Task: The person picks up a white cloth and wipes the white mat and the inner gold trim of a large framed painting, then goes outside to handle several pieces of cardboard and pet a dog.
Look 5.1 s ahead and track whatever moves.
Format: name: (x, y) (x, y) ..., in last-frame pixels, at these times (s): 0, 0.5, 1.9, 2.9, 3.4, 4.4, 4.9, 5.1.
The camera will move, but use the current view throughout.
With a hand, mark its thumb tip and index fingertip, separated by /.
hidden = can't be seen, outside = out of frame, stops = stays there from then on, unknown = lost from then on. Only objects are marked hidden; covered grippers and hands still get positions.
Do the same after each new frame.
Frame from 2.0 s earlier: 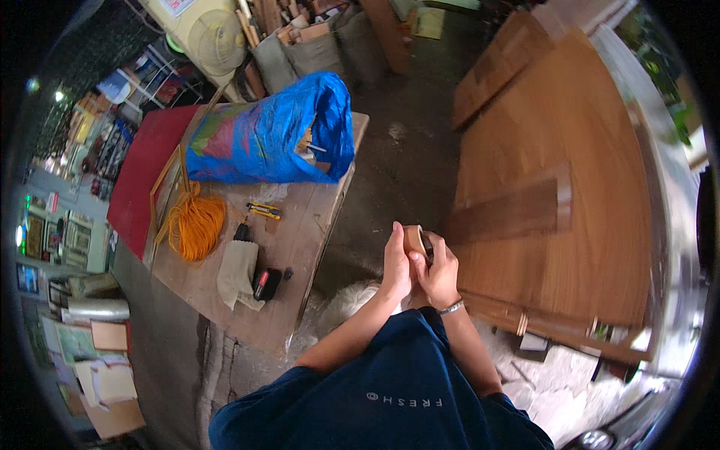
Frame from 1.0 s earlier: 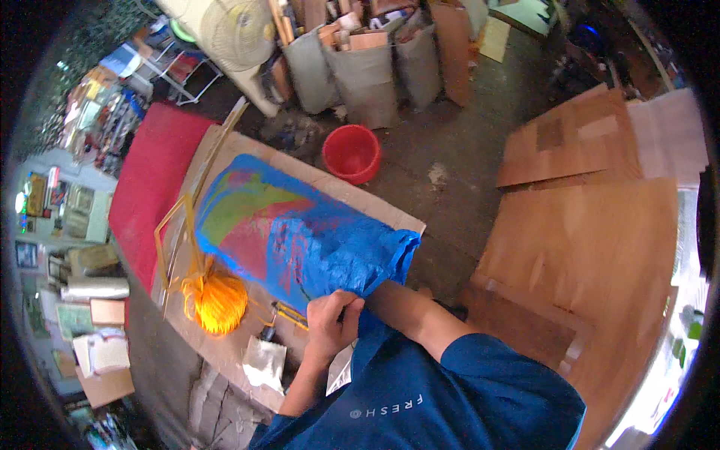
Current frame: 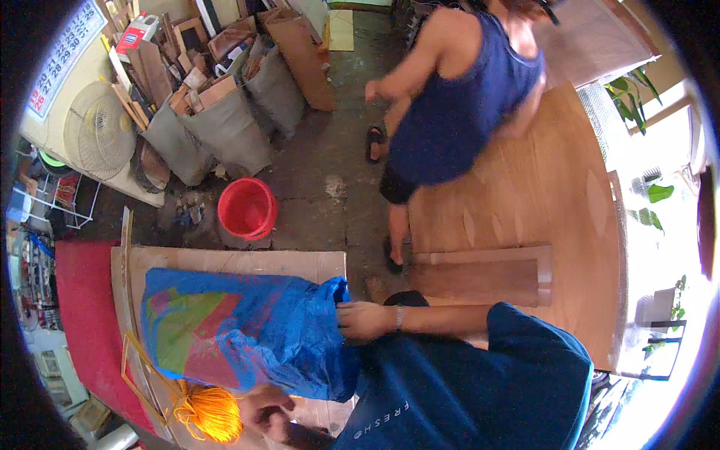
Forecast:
blue woven sack: (250, 332) (476, 143) stops
large cardboard sheet with red print: (479, 91) (479, 91) (479, 91) (487, 67) (487, 70) (482, 67) stops
left hand: (278, 410)/(279, 398) (447, 310)/(433, 286) (436, 23)/(433, 34) (426, 87)/(426, 94) (461, 92)/(456, 92) (476, 72)/(484, 74) (464, 60)/(473, 66) (463, 56)/(474, 61)
right hand: (340, 338)/(330, 328) (431, 260)/(431, 256) (425, 168)/(427, 176) (513, 85)/(520, 85) (512, 83)/(517, 82) (513, 92)/(522, 91) (502, 79)/(505, 79) (504, 76)/(506, 76)

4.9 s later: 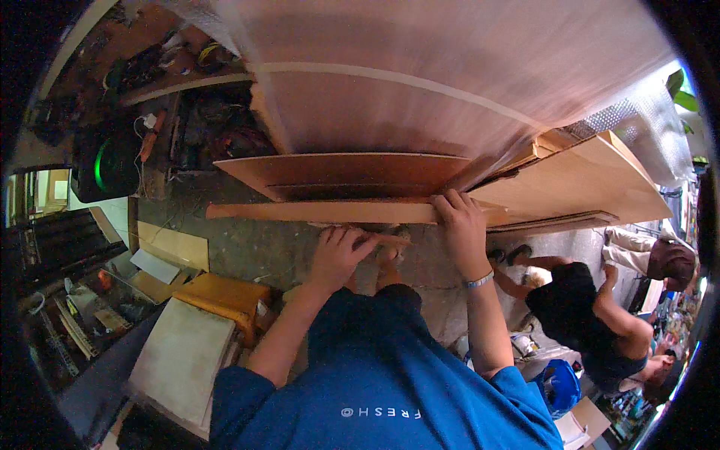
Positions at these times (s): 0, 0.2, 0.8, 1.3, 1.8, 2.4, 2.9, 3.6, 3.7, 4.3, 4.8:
large cardboard sheet with red print: (349, 210) (368, 201) (384, 202) (375, 185) (333, 177) (316, 233) (335, 286) (326, 299) (328, 305) (322, 306) (309, 301)
pale plywood piece: (377, 236) (378, 234) (362, 217) (346, 201) (346, 201) hidden hidden hidden hidden hidden hidden
left hand: (357, 248)/(373, 233) (348, 247)/(362, 229) (324, 202)/(331, 174) (218, 191)/(196, 181) (215, 178)/(215, 172) (197, 214)/(200, 205) (269, 318)/(287, 315) (243, 367)/(257, 335) (269, 358)/(278, 337) (283, 352)/(275, 346) (297, 336)/(288, 327)
right hand: (441, 211)/(438, 199) (435, 203)/(431, 191) (429, 204)/(430, 191) (425, 174)/(416, 163) (413, 174)/(399, 163) (382, 245)/(378, 231) (370, 330)/(364, 311) (366, 331)/(377, 308) (365, 340)/(375, 321) (384, 171)/(387, 147) (379, 165)/(377, 154)

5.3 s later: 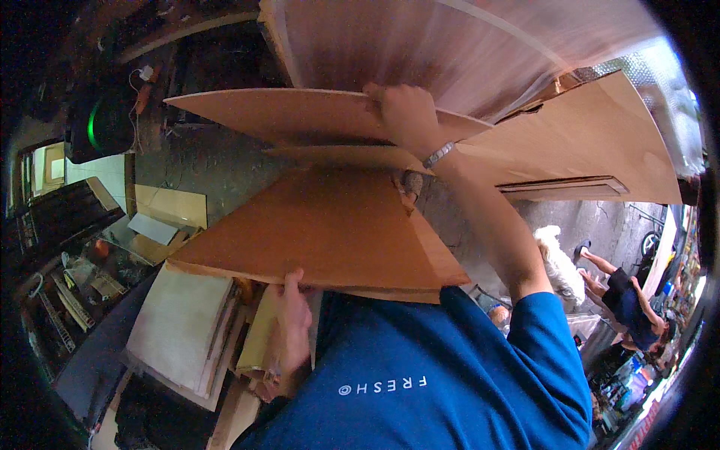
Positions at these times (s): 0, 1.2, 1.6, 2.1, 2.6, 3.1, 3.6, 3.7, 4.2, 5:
large cardboard sheet with red print: (321, 234) (314, 253) (319, 253) (322, 237) (325, 237) (323, 238) (326, 234) (325, 236) (333, 229) (411, 175)
large thin plywood sheet: (332, 118) (380, 142) (413, 127) (413, 127) (403, 122) (381, 143) (382, 115) (380, 112) (277, 95) (277, 95)
small grey-tan board: (347, 157) (352, 197) (351, 192) (349, 159) (374, 147) (374, 147) (374, 147) (374, 147) (370, 141) (410, 136)
left hand: (296, 269)/(284, 262) (300, 276)/(291, 269) (296, 279)/(292, 273) (291, 276)/(285, 270) (296, 277)/(288, 269) (299, 276)/(288, 267) (297, 271)/(291, 265) (298, 271)/(290, 265) (313, 264)/(304, 256) (411, 167)/(405, 167)
right hand: (375, 104)/(371, 96) (469, 150)/(469, 135) (382, 219)/(376, 201) (395, 169)/(387, 162) (447, 125)/(456, 106) (425, 150)/(424, 142) (407, 107)/(402, 92) (413, 116)/(408, 98) (421, 146)/(416, 131) (511, 198)/(499, 168)

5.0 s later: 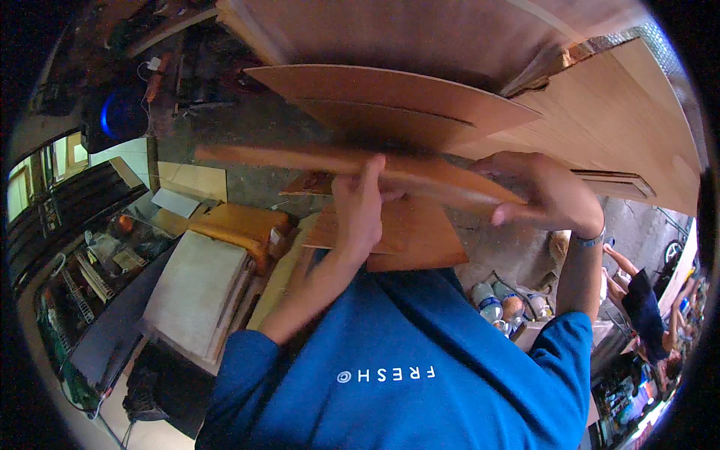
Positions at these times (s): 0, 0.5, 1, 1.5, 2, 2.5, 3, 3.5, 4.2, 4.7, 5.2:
large cardboard sheet with red print: (366, 169) (387, 102) (362, 107) stops
pale plywood piece: (332, 228) (353, 220) (366, 169) (375, 98) stops
long plywood piece: (428, 236) (428, 236) (401, 236) (407, 235) (419, 222) (430, 216) (526, 213) (460, 134) (459, 121) (464, 124) (427, 119)
dark jagged plywood piece: (306, 184) (306, 184) (306, 184) (346, 177) (340, 176) (329, 175) (339, 178) (360, 172) (375, 161) (391, 140) (365, 151)
left hand: (381, 156)/(378, 155) (329, 225)/(334, 189) (328, 175)/(334, 164) (344, 200)/(349, 186) (325, 189)/(328, 187) (314, 191)/(318, 188) (340, 192)/(342, 191) (358, 181)/(359, 182) (374, 162)/(373, 163) (378, 145)/(378, 145) (361, 172)/(366, 169)
right hand: (489, 200)/(483, 160) (488, 164)/(484, 124) (438, 269)/(427, 257) (440, 268)/(430, 253) (475, 255)/(462, 239) (507, 251)/(493, 232) (672, 333)/(685, 299) (524, 132)/(522, 116) (504, 112)/(508, 97) (515, 112)/(525, 101) (461, 129)/(451, 115)

